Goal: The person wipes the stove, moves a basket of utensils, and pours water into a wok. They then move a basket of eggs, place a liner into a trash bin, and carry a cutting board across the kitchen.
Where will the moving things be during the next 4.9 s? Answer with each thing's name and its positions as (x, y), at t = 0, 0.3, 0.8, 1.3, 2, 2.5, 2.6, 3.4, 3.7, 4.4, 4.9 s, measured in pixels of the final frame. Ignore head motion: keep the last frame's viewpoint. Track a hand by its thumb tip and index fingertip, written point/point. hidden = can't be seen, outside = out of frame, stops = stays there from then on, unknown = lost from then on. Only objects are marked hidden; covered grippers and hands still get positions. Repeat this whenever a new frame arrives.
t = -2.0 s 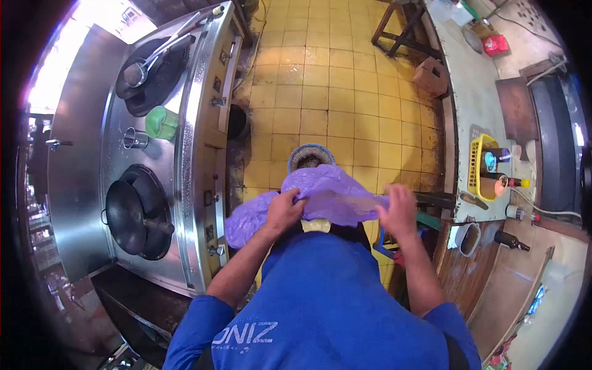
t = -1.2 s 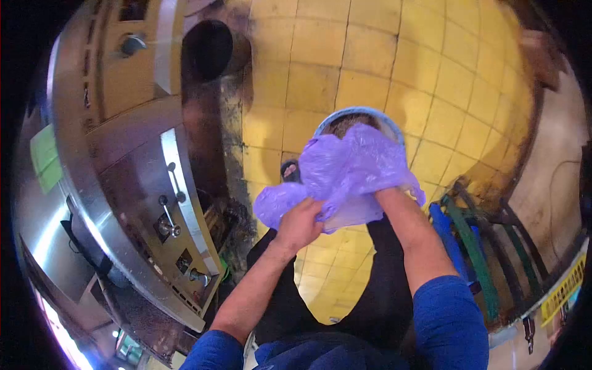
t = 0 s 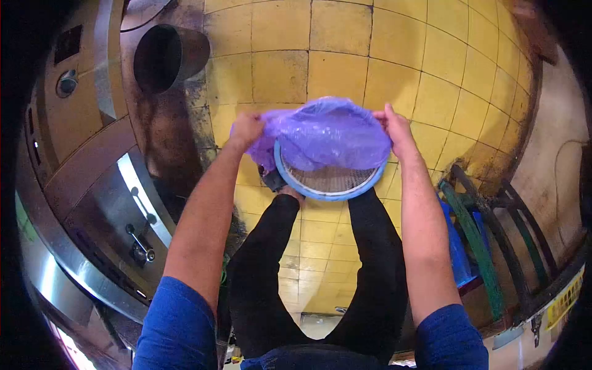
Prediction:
purple plastic bag: (328, 137) (335, 164) (333, 154) (348, 99) (353, 91) (356, 93) (357, 94) (353, 87) (362, 102) (371, 131) (383, 145)
crumpled purple plastic bag: (259, 148) (249, 152) (246, 148) (284, 123) (268, 130) (266, 129) (267, 126) (307, 144) (271, 137) (285, 135) (282, 350)
blue-rimmed mesh trash bin: (330, 166) (330, 166) (336, 171) (353, 114) (352, 99) (354, 98) (355, 99) (354, 91) (362, 103) (368, 131) (383, 145)
left hand: (268, 117)/(263, 119) (271, 153)/(264, 125) (285, 189)/(284, 170) (295, 140)/(288, 106) (311, 139)/(300, 121) (318, 135)/(310, 124) (314, 130)/(310, 122) (306, 103)/(301, 105) (315, 117)/(307, 112) (325, 143)/(314, 139) (257, 353)/(259, 323)
right hand: (387, 102)/(371, 113) (385, 177)/(391, 149) (386, 184)/(381, 176) (391, 151)/(401, 141) (383, 144)/(392, 135) (385, 146)/(387, 146) (382, 147)/(385, 149) (412, 106)/(401, 99) (434, 127)/(429, 127) (360, 103)/(367, 92) (382, 337)/(409, 302)

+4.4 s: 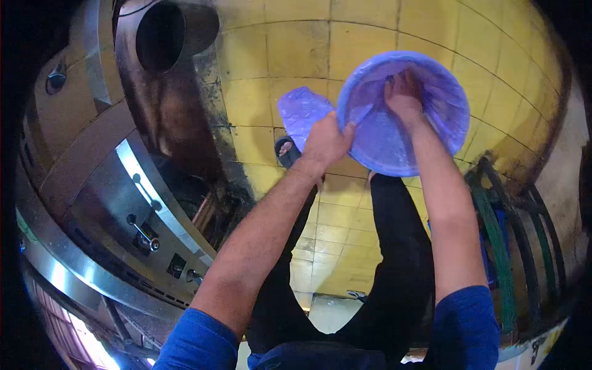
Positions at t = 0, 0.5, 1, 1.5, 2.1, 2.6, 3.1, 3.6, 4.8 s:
purple plastic bag: (402, 113) (418, 118) stops
crumpled purple plastic bag: (303, 113) outside outside outside outside outside (273, 366) (257, 354) (239, 331)
blue-rimmed mesh trash bin: (402, 114) (406, 101) stops
left hand: (350, 124)/(337, 118) outside/(259, 351) outside outside outside (293, 369)/(291, 369) (275, 369)/(272, 365) (260, 355)/(257, 355) (241, 331)/(238, 330)
right hand: (389, 80)/(397, 68) (394, 351)/(429, 319) outside outside outside outside (277, 367)/(275, 367) (258, 354)/(256, 353) (299, 336)/(301, 333)

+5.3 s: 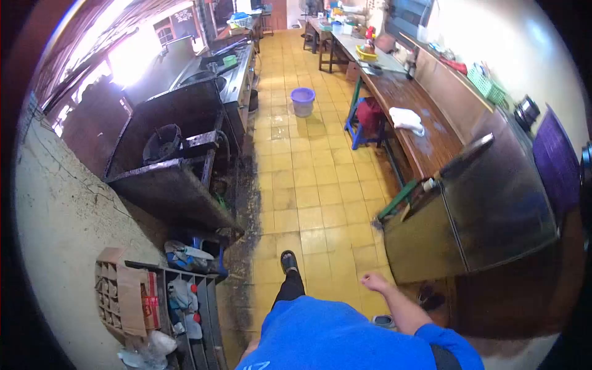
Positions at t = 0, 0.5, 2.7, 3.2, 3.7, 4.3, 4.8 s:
left hand: (261, 338)/(263, 340) (229, 222)/(230, 226) outside outside outside outside (310, 13)/(312, 14)
right hand: (360, 279)/(363, 278) (363, 220)/(364, 223) (343, 77)/(343, 78) (334, 79)/(334, 79) (325, 62)/(325, 64) (320, 63)/(321, 65) (328, 60)/(327, 62)

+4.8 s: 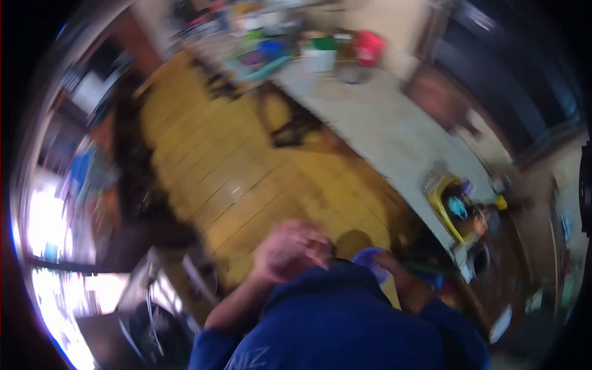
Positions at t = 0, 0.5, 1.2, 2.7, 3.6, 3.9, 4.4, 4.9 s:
left hand: (289, 236)/(311, 244) (244, 248)/(245, 250) (298, 194)/(296, 198) (365, 296)/(358, 293) (307, 303)/(304, 305) (286, 280)/(283, 285) (288, 181)/(289, 183) (275, 214)/(272, 219)
right hand: (373, 254)/(372, 257) (359, 261)/(360, 267) (343, 312)/(342, 315) outside (399, 337)/(397, 339) (418, 298)/(414, 299) (414, 199)/(413, 198) (465, 127)/(471, 120)

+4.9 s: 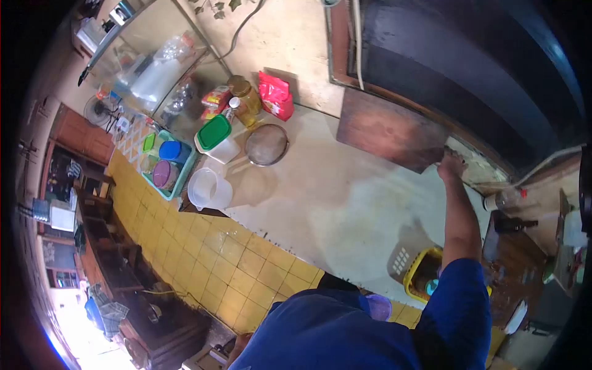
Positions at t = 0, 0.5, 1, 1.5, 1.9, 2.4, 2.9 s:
wooden cutting board: (390, 131) (369, 163) (333, 317) outside outside outside outside
left hand: (256, 332)/(257, 332) (250, 246)/(252, 245) (261, 255)/(270, 256) outside/(352, 364) (336, 342)/(334, 338) outside outside
right hand: (441, 163)/(448, 147) (432, 190)/(434, 184) outside outside outside outside outside

